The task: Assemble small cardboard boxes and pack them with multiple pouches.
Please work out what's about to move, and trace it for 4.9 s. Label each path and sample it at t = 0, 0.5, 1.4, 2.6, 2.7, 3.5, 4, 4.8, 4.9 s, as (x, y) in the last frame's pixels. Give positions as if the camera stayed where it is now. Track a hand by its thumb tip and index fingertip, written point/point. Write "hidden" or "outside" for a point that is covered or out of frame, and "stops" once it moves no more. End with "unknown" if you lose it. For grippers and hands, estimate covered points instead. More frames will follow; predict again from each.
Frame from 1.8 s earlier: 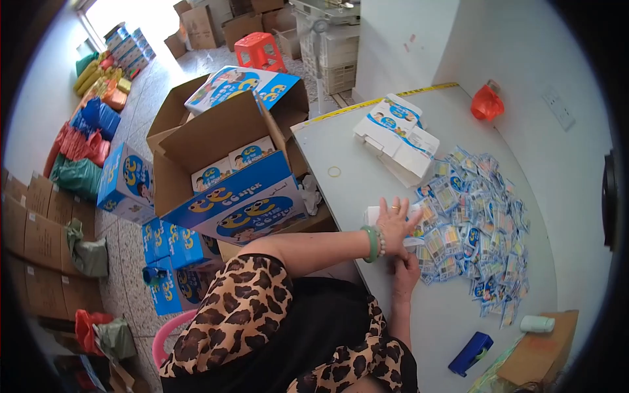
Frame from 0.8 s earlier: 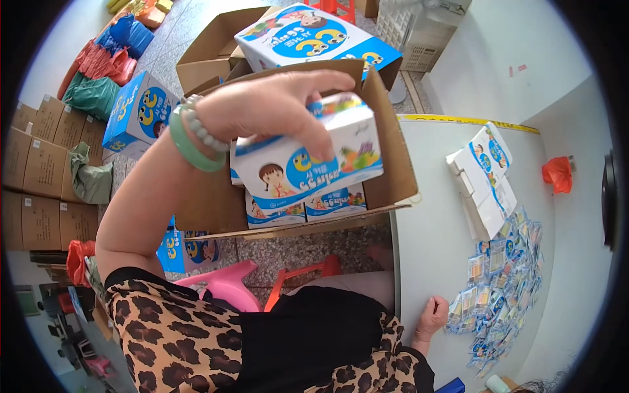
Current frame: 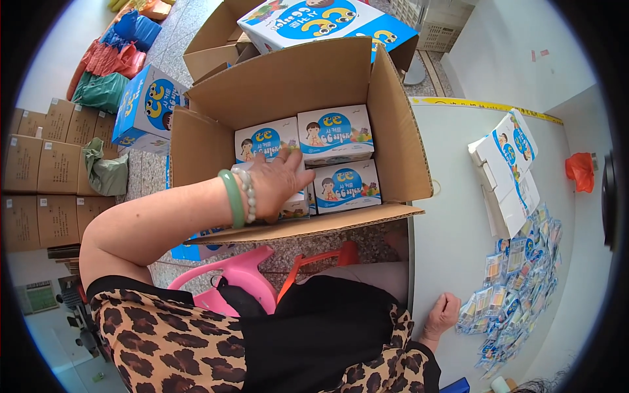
closed small white and blue box: (275, 196) (278, 191) (277, 189) (278, 152) (275, 157) hidden hidden hidden hidden
white and blue folding box: (505, 177) (505, 177) (505, 177) (509, 173) (509, 174) (500, 288) (470, 341) (431, 297) (444, 290)
left hand: (268, 215)/(301, 173) (262, 215)/(307, 160) (290, 192)/(299, 185) (289, 163)/(294, 132) (290, 164)/(294, 134) (423, 315)/(468, 312) (468, 305)/(476, 296) (437, 284)/(455, 245) (447, 273)/(463, 242)
right hand: (444, 296)/(445, 295) (442, 295)/(444, 294) (441, 294)/(442, 293) (497, 195)/(502, 188) (505, 198)/(509, 191) (484, 319)/(489, 300) (487, 352)/(499, 341) (448, 319)/(460, 299) (442, 295)/(460, 285)

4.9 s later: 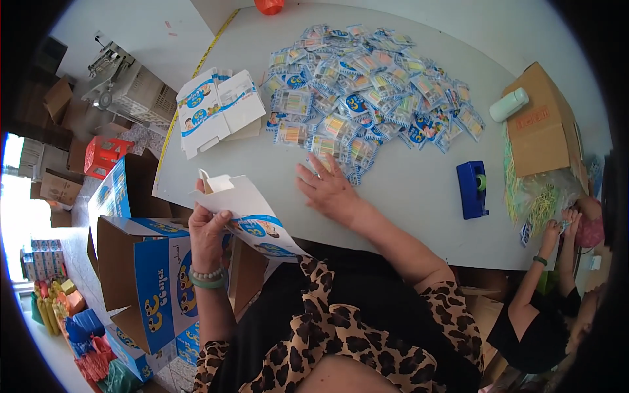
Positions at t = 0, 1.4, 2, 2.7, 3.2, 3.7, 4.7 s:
white and blue folding box: (251, 216) (289, 211) (282, 158) (289, 190) (304, 183) (313, 188) (314, 195)
left hand: (229, 213)/(221, 187) (277, 197)/(265, 200) (272, 209)/(258, 211) (277, 203)/(268, 212) (292, 200)/(283, 171) (286, 204)/(283, 170) (301, 179)/(301, 161)
right hand: (305, 199)/(299, 178) (343, 180)/(340, 179) (346, 178)/(342, 173) (336, 213)/(330, 199) (334, 215)/(323, 204) (347, 183)/(347, 164) (330, 190)/(324, 165)

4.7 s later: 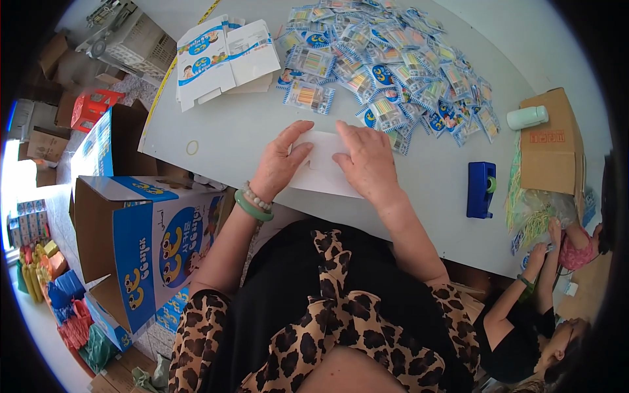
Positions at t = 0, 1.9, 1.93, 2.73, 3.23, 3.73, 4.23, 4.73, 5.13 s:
white and blue folding box: (324, 165) (235, 135) stops
stack of blue-edged pouches: hidden hidden hidden (366, 158) (345, 185) (291, 183) (299, 185) (303, 180) (307, 180)
left hand: (309, 144)/(310, 124) (243, 178)/(234, 163) (248, 182)/(240, 169) (320, 189)/(316, 185) (342, 200)/(345, 184) (284, 176)/(291, 166) (299, 178)/(306, 170) (300, 174)/(307, 164) (309, 173)/(311, 165)
right hand: (339, 160)/(338, 133) (303, 96)/(305, 69) (303, 103)/(304, 78) (370, 169)/(380, 157) (351, 192)/(350, 187) (350, 203)/(352, 196) (343, 147)/(335, 136) (356, 181)/(362, 168) (322, 180)/(340, 171)

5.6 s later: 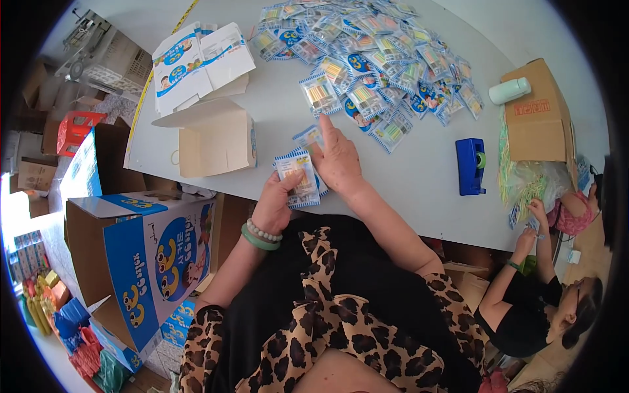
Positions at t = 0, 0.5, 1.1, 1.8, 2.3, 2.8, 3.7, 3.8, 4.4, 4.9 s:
stack of blue-edged pouches: (298, 179) (297, 175) (291, 175) (292, 175) (293, 176) (308, 170) (302, 173) (303, 173) (302, 172) (296, 173)
left hand: (298, 171)/(299, 163) (287, 162)/(297, 156) (288, 167)/(291, 159) (289, 166)/(291, 158) (291, 167)/(292, 158) (300, 160)/(311, 153) (307, 166)/(308, 158) (307, 165)/(309, 157) (309, 161)/(310, 153) (298, 162)/(300, 152)
right hand: (311, 152)/(323, 118) (324, 159)/(325, 141) (307, 123)/(308, 99) (324, 108)/(338, 100) (329, 165)/(335, 147) (311, 167)/(312, 157) (382, 147)/(387, 135) (376, 137)/(380, 122) (344, 166)/(350, 166) (316, 149)/(324, 139)

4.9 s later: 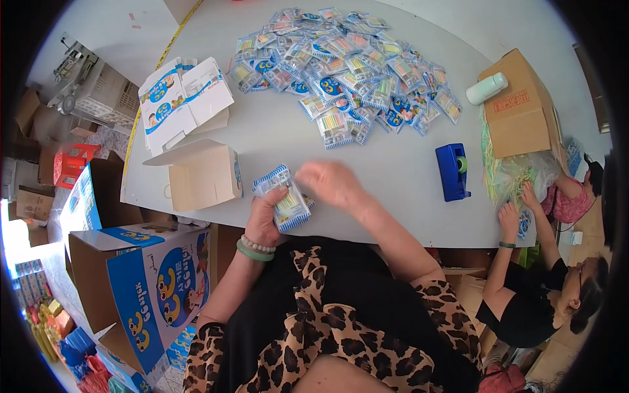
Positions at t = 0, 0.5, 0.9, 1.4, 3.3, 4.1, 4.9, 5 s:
stack of blue-edged pouches: (283, 198) (281, 206) (282, 204) (282, 205) (282, 205) (281, 205) (298, 199) (300, 201)
left hand: (285, 188)/(287, 178) (284, 197)/(287, 186) (283, 197)/(286, 187) (285, 198)/(288, 188) (280, 197)/(286, 187) (281, 198)/(286, 188) (291, 184)/(298, 179) (287, 183)/(299, 179)
right hand: (301, 174)/(308, 163) (337, 195)/(332, 173) (352, 175)/(361, 163) (336, 168)/(346, 155) (349, 209)/(359, 191) (359, 176)/(370, 158) (311, 197)/(308, 171) (310, 197)/(307, 171)

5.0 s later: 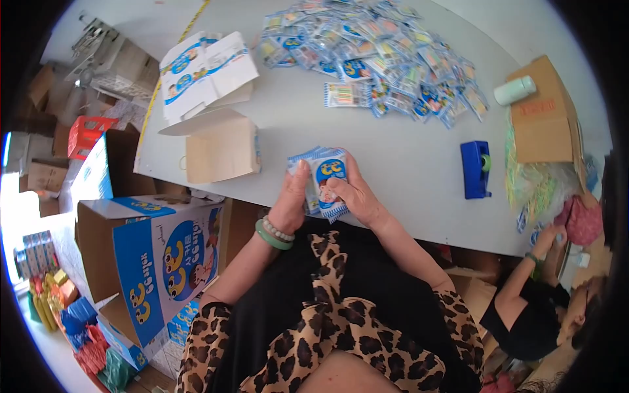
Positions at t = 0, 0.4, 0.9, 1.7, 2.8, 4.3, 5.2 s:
stack of blue-edged pouches: (320, 182) (302, 169) (217, 152) (203, 157) (235, 143) (227, 156) (226, 156)
left hand: (308, 162)/(321, 160) (314, 181)/(299, 146) (210, 146)/(211, 133) (202, 149)/(208, 132) (247, 146)/(220, 125) (237, 154)/(227, 147) (257, 147)/(260, 145)
right hand: (331, 178)/(331, 152) (312, 160)/(317, 135) (231, 146)/(235, 104) (214, 162)/(217, 115) (252, 165)/(251, 155) (253, 143)/(242, 138) (303, 156)/(298, 150)

